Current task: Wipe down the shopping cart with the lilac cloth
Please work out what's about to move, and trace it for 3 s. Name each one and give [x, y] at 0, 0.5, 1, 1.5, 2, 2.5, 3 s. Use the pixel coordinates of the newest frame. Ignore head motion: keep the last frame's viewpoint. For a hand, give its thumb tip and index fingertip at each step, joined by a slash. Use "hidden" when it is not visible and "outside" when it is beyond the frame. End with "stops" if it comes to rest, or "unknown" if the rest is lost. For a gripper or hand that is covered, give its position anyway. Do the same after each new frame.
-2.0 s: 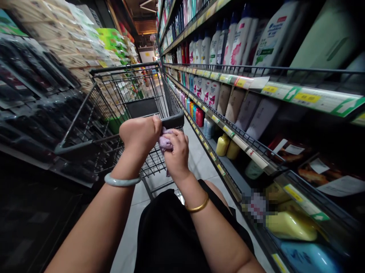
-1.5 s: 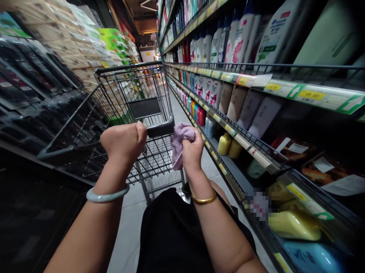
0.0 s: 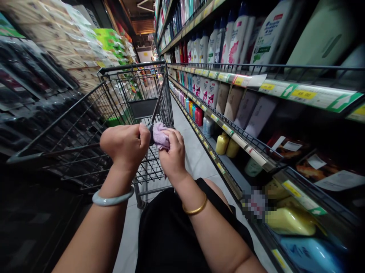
dark wire shopping cart: [123, 121] [117, 123] [115, 125] [115, 124] [115, 127] [115, 131] [114, 132]
lilac cloth: [161, 136] [157, 146] [161, 154] [160, 159] [157, 152] [155, 148] [156, 143]
left hand: [140, 125]/[138, 142] [127, 129]/[126, 146] [124, 130]/[119, 147] [119, 132]/[114, 149] [118, 136]/[110, 155] [111, 143]/[103, 166] [102, 152]/[93, 178]
right hand: [165, 145]/[160, 135] [160, 151]/[155, 143] [162, 155]/[159, 147] [161, 157]/[158, 150] [159, 153]/[157, 144] [158, 150]/[157, 141] [159, 149]/[155, 139]

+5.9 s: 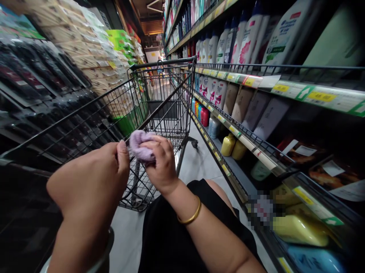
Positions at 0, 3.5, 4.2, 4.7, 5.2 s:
dark wire shopping cart: [137, 127] hidden [140, 135] stops
lilac cloth: [142, 146] [121, 158] [150, 141] [173, 136] [171, 138]
right hand: [148, 156]/[140, 147] [131, 161]/[116, 153] [153, 145]/[143, 135] [175, 143]/[168, 129] [174, 145]/[169, 134]

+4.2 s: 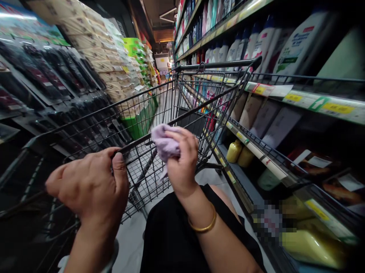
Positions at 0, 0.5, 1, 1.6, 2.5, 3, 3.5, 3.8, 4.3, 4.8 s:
lilac cloth: [165, 143] [184, 139] [183, 141] [168, 150] [166, 153] [159, 160] [162, 160] [150, 171] [150, 176] [167, 165]
left hand: [114, 158]/[117, 155] [116, 154]/[114, 164] [112, 157]/[110, 169] [111, 148]/[110, 158] [112, 145]/[108, 154] [110, 142]/[109, 151] [112, 141]/[111, 148] [110, 138]/[110, 146] [108, 138]/[112, 142] [108, 138]/[112, 144]
right hand: [167, 147]/[159, 137] [186, 146]/[180, 132] [185, 148]/[181, 137] [171, 157]/[165, 148] [169, 160]/[164, 152] [163, 165]/[157, 159] [166, 166]/[159, 158] [155, 177]/[147, 168] [158, 179]/[148, 172] [173, 167]/[168, 161]

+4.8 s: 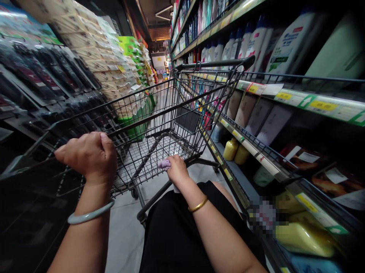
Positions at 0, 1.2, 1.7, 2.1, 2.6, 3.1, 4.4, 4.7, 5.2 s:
dark wire shopping cart: [152, 132] hidden [161, 133] [163, 137] [158, 136] [159, 137] [156, 135] stops
lilac cloth: [164, 164] [168, 139] [168, 133] [178, 125] [186, 126] [182, 140] [197, 144] [163, 159] [166, 163]
right hand: [171, 166]/[165, 160] [173, 144]/[170, 134] [176, 139]/[167, 130] [185, 132]/[179, 119] [191, 135]/[188, 122] [184, 145]/[182, 137] [201, 144]/[201, 139] [168, 164]/[162, 159] [171, 168]/[164, 162]

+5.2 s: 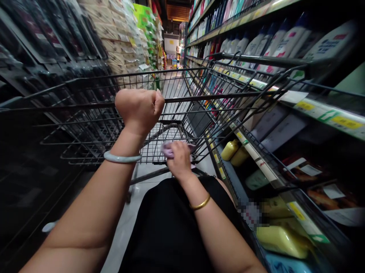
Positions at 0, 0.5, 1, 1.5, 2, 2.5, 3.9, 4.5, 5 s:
dark wire shopping cart: [165, 118] [162, 117] [162, 117] [165, 114] [169, 116] [170, 114] [161, 116] [135, 122] [117, 131]
lilac cloth: [169, 150] [164, 163] [174, 160] [197, 135] [221, 118] [231, 107] [190, 145] [242, 90] [269, 58]
left hand: [159, 91]/[154, 110] [158, 91]/[148, 108] [152, 89]/[141, 105] [145, 89]/[136, 108] [195, 93]/[192, 99] [192, 93]/[187, 103] [173, 92]/[171, 104] [165, 94]/[165, 108] [160, 103]/[151, 104]
right hand: [172, 156]/[167, 149] [164, 163]/[159, 164] [178, 157]/[171, 159] [199, 138]/[193, 134] [228, 121]/[226, 111] [239, 104]/[238, 97] [192, 146]/[183, 144] [245, 79]/[235, 74] [296, 12]/[267, 9]

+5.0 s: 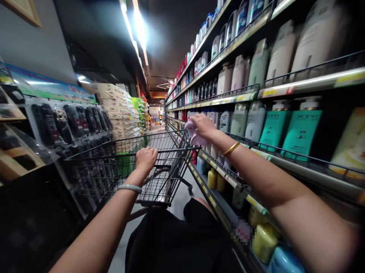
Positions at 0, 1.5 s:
left hand: [161, 151]/[156, 152] [167, 148]/[165, 160]
right hand: [194, 126]/[189, 123] [180, 156]/[178, 157]

